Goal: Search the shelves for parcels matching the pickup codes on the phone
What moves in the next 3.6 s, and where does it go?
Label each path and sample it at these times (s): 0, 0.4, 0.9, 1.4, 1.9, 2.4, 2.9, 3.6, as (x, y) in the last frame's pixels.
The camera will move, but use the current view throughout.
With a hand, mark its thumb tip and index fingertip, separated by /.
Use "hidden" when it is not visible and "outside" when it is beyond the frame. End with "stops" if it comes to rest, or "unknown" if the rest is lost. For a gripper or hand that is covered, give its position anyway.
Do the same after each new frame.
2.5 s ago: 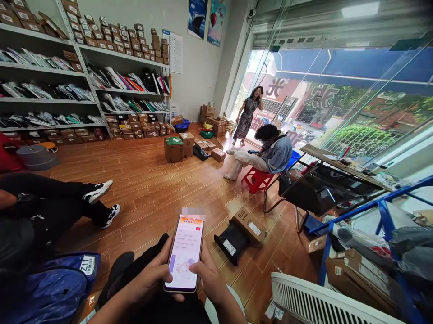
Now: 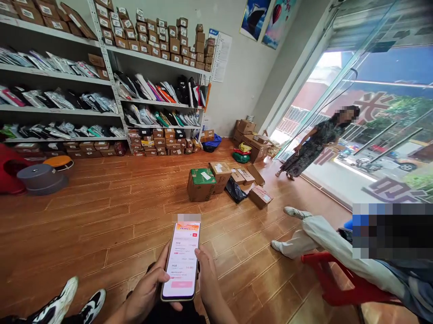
smartphone: (181, 260) (172, 212) (157, 177) (156, 173) (160, 172) stops
left hand: (170, 274)/(171, 239) (161, 217)/(166, 201) (146, 178)/(152, 174) (147, 173)/(152, 172) (151, 174)/(155, 171) stops
right hand: (196, 246)/(187, 247) (181, 202)/(175, 204) (156, 181)/(158, 170) (158, 174)/(157, 166) (162, 173)/(161, 166) (164, 172)/(163, 168) (166, 166)/(164, 169) (167, 163)/(164, 172)

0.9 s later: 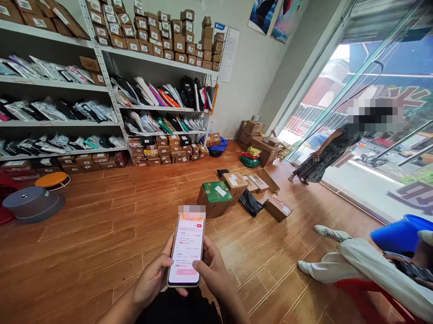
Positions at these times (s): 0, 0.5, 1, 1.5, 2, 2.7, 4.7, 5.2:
smartphone: (187, 248) (185, 236) (190, 236) (194, 238) (196, 238) (195, 240) hidden hidden
left hand: (173, 259)/(175, 231) (172, 246)/(172, 224) (178, 245)/(177, 223) (182, 247)/(182, 223) stops
right hand: (191, 264)/(189, 238) (190, 245)/(186, 227) (196, 243)/(191, 226) (200, 242)/(195, 229) (204, 233)/(197, 232) (205, 229)/(196, 236) unknown

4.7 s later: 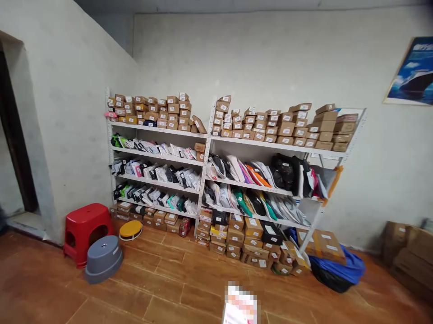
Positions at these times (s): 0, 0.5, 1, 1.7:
smartphone: hidden hidden (173, 178) (168, 167)

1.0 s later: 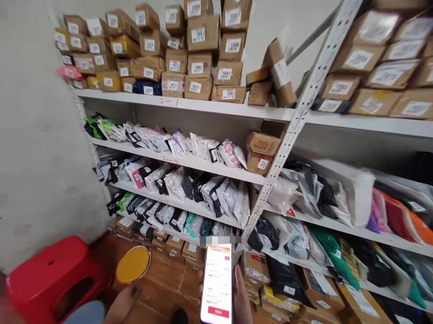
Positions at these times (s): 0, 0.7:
smartphone: (217, 283) (186, 189)
right hand: (235, 265)/(207, 268) (195, 184)/(185, 186)

